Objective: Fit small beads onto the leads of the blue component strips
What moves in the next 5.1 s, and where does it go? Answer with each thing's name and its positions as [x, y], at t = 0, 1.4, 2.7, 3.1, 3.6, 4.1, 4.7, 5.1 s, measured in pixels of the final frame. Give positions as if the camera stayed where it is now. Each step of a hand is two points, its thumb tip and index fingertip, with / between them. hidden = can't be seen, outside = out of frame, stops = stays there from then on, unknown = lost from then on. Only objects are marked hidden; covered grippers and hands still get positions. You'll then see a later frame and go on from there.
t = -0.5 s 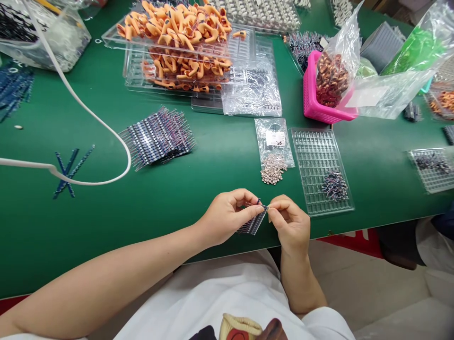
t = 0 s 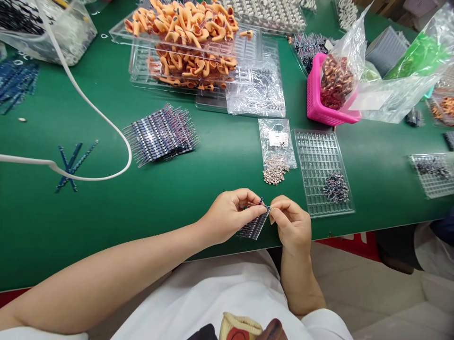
blue component strip panel: [255, 226] [256, 224] [252, 230] [252, 226] [256, 220] [264, 229] [257, 222] [256, 222]
small blue component with bead: hidden hidden hidden hidden [267, 209] [272, 220] [351, 195] hidden
left hand: [268, 210]/[259, 209] [267, 211]/[260, 215] [264, 216]/[261, 222] [265, 211]/[258, 216] [266, 211]/[263, 210] [270, 223]/[265, 229] [268, 213]/[262, 217] [268, 212]/[261, 213]
right hand: [272, 208]/[271, 214] [269, 214]/[269, 212] [265, 219]/[266, 217] [266, 214]/[266, 212] [270, 210]/[269, 211] [275, 221]/[271, 220] [356, 198]/[352, 196] [306, 201]/[302, 196]

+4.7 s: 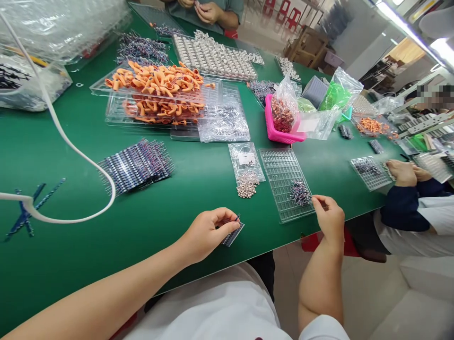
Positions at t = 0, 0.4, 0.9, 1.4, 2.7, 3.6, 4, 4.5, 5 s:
blue component strip panel: [233, 233] [231, 233] [231, 230] [230, 231] [230, 230] [233, 229] [229, 222] stops
small pale bead: hidden hidden hidden hidden [262, 217] [248, 213] [244, 209] stops
right hand: [315, 198]/[313, 198] [274, 207]/[270, 203] [254, 202]/[248, 198] [250, 199]/[239, 187] [271, 226]/[266, 219] [252, 215]/[250, 218] [247, 213]/[244, 211] [243, 214]/[242, 213] [244, 216]/[242, 213]

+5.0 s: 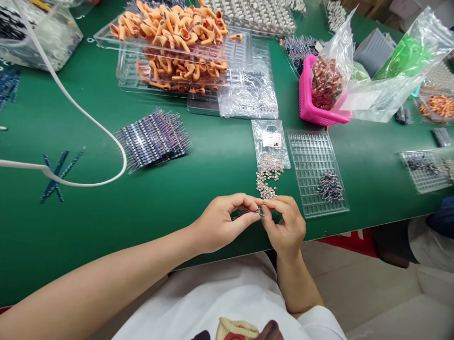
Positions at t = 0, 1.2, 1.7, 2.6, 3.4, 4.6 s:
blue component strip panel: [250, 212] [250, 213] [248, 218] [255, 225] [253, 223] [251, 220]
left hand: [259, 215]/[257, 217] [260, 212]/[255, 212] [256, 217]/[260, 220] [258, 226]/[267, 228] [264, 212]/[256, 211] [259, 210]/[254, 210]
right hand: [265, 207]/[265, 205] [266, 207]/[263, 205] [267, 208]/[265, 209] [271, 206]/[269, 208] [268, 212]/[267, 214] [265, 212]/[264, 215]

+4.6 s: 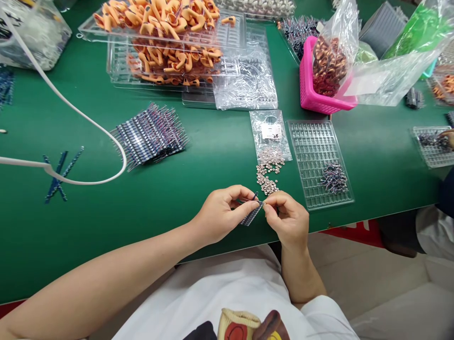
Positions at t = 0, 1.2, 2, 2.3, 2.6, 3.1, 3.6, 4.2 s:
blue component strip panel: [251, 213] [251, 212] [249, 221] [249, 221] [249, 220] [252, 221] [250, 225] [249, 227]
left hand: [259, 204]/[255, 204] [260, 204]/[255, 205] [260, 206]/[256, 203] [261, 205]/[257, 206] [259, 205]/[256, 209] [260, 210]/[256, 214] [258, 211]/[254, 219] [259, 213]/[256, 221]
right hand: [265, 205]/[264, 208] [266, 205]/[264, 208] [265, 206]/[265, 210] [266, 206]/[266, 210] [265, 207]/[264, 209] [263, 212]/[263, 209] [261, 215]/[262, 213] [260, 216]/[262, 214]

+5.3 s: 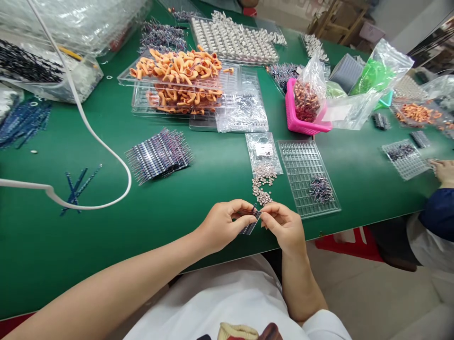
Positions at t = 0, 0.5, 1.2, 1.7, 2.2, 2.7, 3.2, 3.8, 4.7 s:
small blue component with bead: [259, 213] [261, 220] [334, 200] hidden hidden hidden hidden hidden hidden
small pale bead: hidden hidden [278, 206] [278, 206] [275, 207] [265, 209] [266, 210] [268, 210] [265, 212]
left hand: [256, 217]/[257, 215] [257, 221]/[256, 229] [257, 214]/[252, 219] [257, 211]/[251, 214] [255, 211]/[251, 215] [260, 217]/[252, 219] [257, 223]/[258, 225] [258, 223]/[261, 227] [262, 219]/[253, 222]
right hand: [262, 214]/[261, 215] [263, 221]/[263, 222] [338, 199]/[338, 199] [287, 211]/[282, 210] [280, 208]/[278, 212] [267, 212]/[267, 211] [267, 213]/[268, 212] [268, 212]/[269, 212] [266, 215]/[266, 215]

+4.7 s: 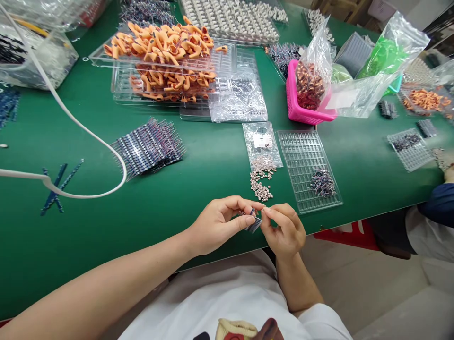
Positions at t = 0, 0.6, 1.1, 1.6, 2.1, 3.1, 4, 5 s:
blue component strip panel: [254, 224] [253, 221] [252, 221] [245, 217] [244, 215] [245, 216] [248, 219] [246, 225]
left hand: [259, 217]/[249, 220] [257, 220]/[253, 222] [257, 216]/[250, 217] [255, 207]/[245, 207] [255, 205]/[244, 207] [255, 206]/[246, 207] [258, 210]/[250, 210] [254, 210]/[249, 211]

